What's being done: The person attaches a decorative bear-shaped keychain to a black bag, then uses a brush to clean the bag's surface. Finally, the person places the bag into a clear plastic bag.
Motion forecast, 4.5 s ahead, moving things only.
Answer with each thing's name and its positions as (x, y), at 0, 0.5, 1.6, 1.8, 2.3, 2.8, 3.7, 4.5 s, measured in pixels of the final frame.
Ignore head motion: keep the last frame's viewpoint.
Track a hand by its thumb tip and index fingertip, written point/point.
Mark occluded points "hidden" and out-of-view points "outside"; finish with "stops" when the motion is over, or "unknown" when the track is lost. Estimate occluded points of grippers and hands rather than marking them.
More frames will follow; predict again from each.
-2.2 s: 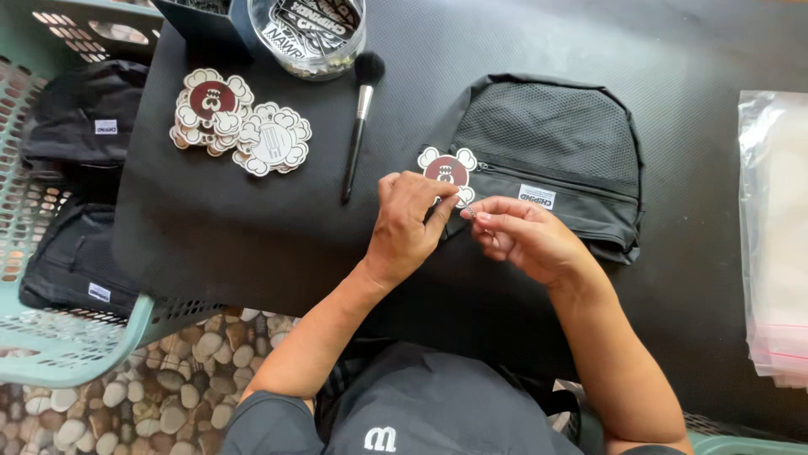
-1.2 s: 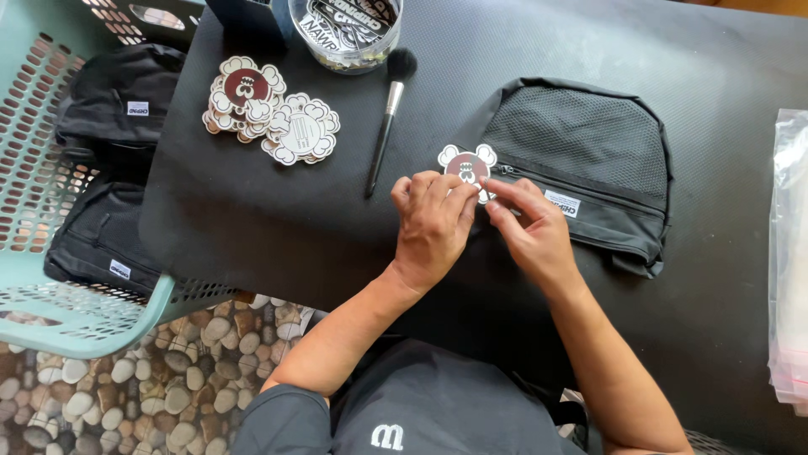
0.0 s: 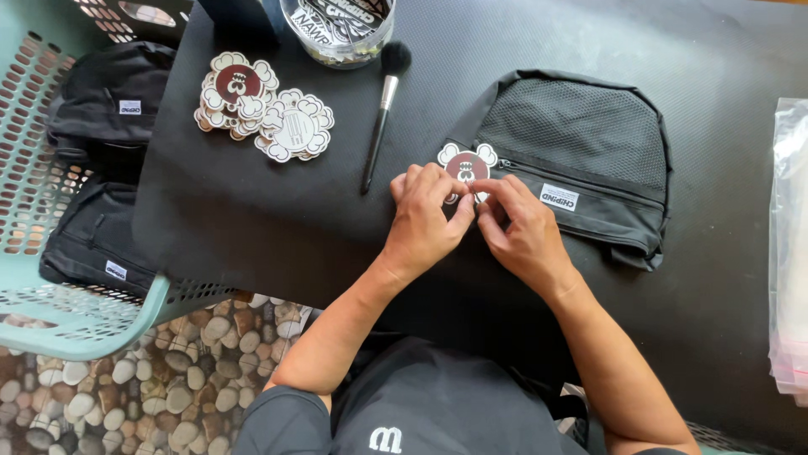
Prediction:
right hand: (476, 206)/(470, 188) (477, 209)/(469, 189) (481, 202)/(485, 174) (479, 202)/(473, 185) stops

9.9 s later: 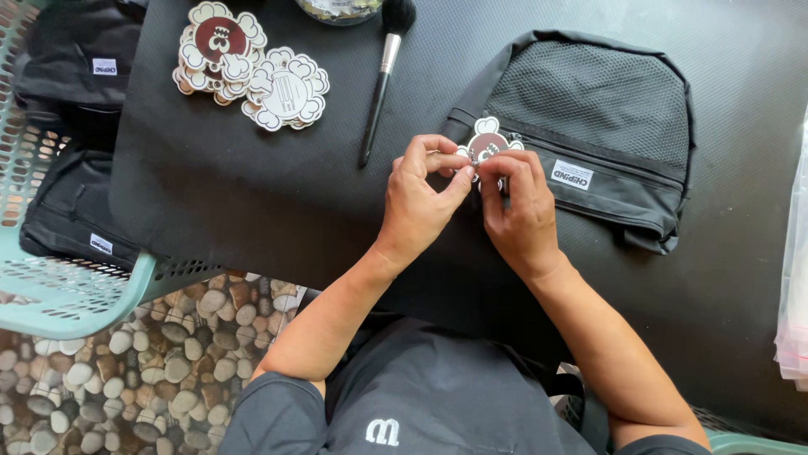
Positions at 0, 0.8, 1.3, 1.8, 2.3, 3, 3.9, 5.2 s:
left hand: (469, 174)/(453, 152) (467, 173)/(453, 154) (468, 174)/(456, 157) (464, 174)/(453, 155) (464, 172)/(454, 155) (472, 172)/(465, 161) (483, 179)/(479, 161) (488, 175)/(483, 172)

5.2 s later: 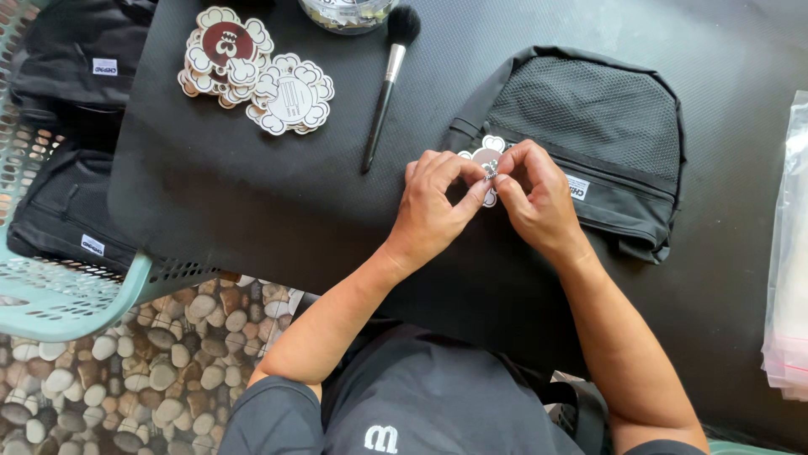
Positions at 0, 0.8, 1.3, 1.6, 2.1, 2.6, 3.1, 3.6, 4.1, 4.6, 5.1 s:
maroon and white bear-shaped tag with loop: (486, 164) (485, 171) (486, 178) (489, 179) (498, 186) (497, 176) (499, 182) (501, 180) (508, 176) (503, 133) (499, 134)
left hand: (491, 184)/(486, 181) (491, 184)/(486, 182) (495, 182)/(492, 175) (494, 183)/(489, 182) (492, 177)/(488, 170) (488, 173)/(484, 168) (477, 170)/(471, 166) (478, 181)/(472, 176) (484, 184)/(475, 179) (471, 177)/(460, 162) (476, 182)/(472, 162)
right hand: (499, 176)/(501, 174) (497, 176)/(499, 176) (501, 174)/(503, 176) (500, 174)/(501, 174) (472, 196)/(489, 186) (466, 181)/(484, 200) (480, 201)/(517, 155) (474, 211)/(521, 169) (497, 215)/(520, 164) (546, 170)/(559, 153) (509, 190)/(503, 164)

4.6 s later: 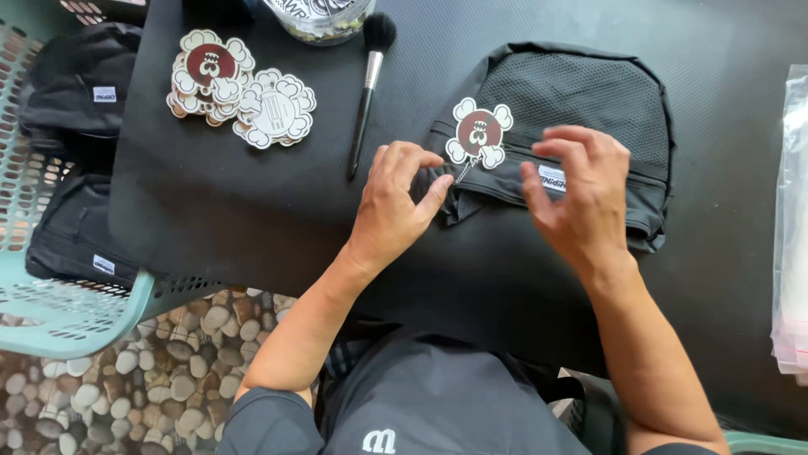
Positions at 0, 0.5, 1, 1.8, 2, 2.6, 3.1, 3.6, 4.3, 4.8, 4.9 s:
black makeup brush: (367, 91) (367, 91) (366, 94) (669, 141) (585, 155) (650, 149) (652, 218) (658, 174) (559, 162) (591, 107) (571, 118)
left hand: (451, 178)/(438, 165) (456, 183)/(450, 163) (363, 152)/(350, 125) (462, 149)/(444, 117) (479, 150)/(456, 104) (477, 137)/(461, 104) (481, 141)/(464, 102) (472, 147)/(461, 105) (459, 141)/(460, 104) (465, 136)/(458, 104) (465, 136)/(458, 104)
right hand: (525, 166)/(536, 149) (490, 189)/(480, 163) (475, 206)/(474, 184) (672, 144)/(691, 136) (588, 158)/(592, 148) (656, 136)/(647, 136) (639, 213)/(639, 216) (657, 170)/(654, 165) (559, 160)/(552, 156) (595, 101)/(585, 95) (572, 120)/(566, 111)

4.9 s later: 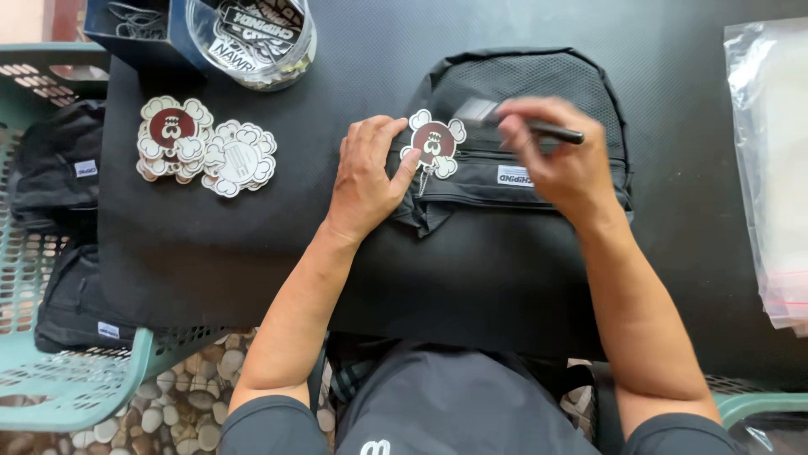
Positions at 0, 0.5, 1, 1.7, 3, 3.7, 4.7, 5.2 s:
black makeup brush: (508, 120) (637, 182) (695, 164) (497, 67) (640, 166) (697, 126) (549, 158) (643, 197)
left hand: (416, 153)/(404, 123) (418, 152)/(409, 122) (418, 153)/(407, 122) (415, 152)/(402, 124) (437, 175)/(412, 124) (431, 194)/(423, 130) (433, 196)/(421, 129) (437, 197)/(415, 128)
right hand: (506, 122)/(499, 114) (649, 174)/(632, 176) (706, 147)/(692, 159) (491, 59)/(484, 62) (648, 158)/(639, 158) (711, 100)/(705, 118) (536, 152)/(537, 151) (646, 187)/(638, 195)

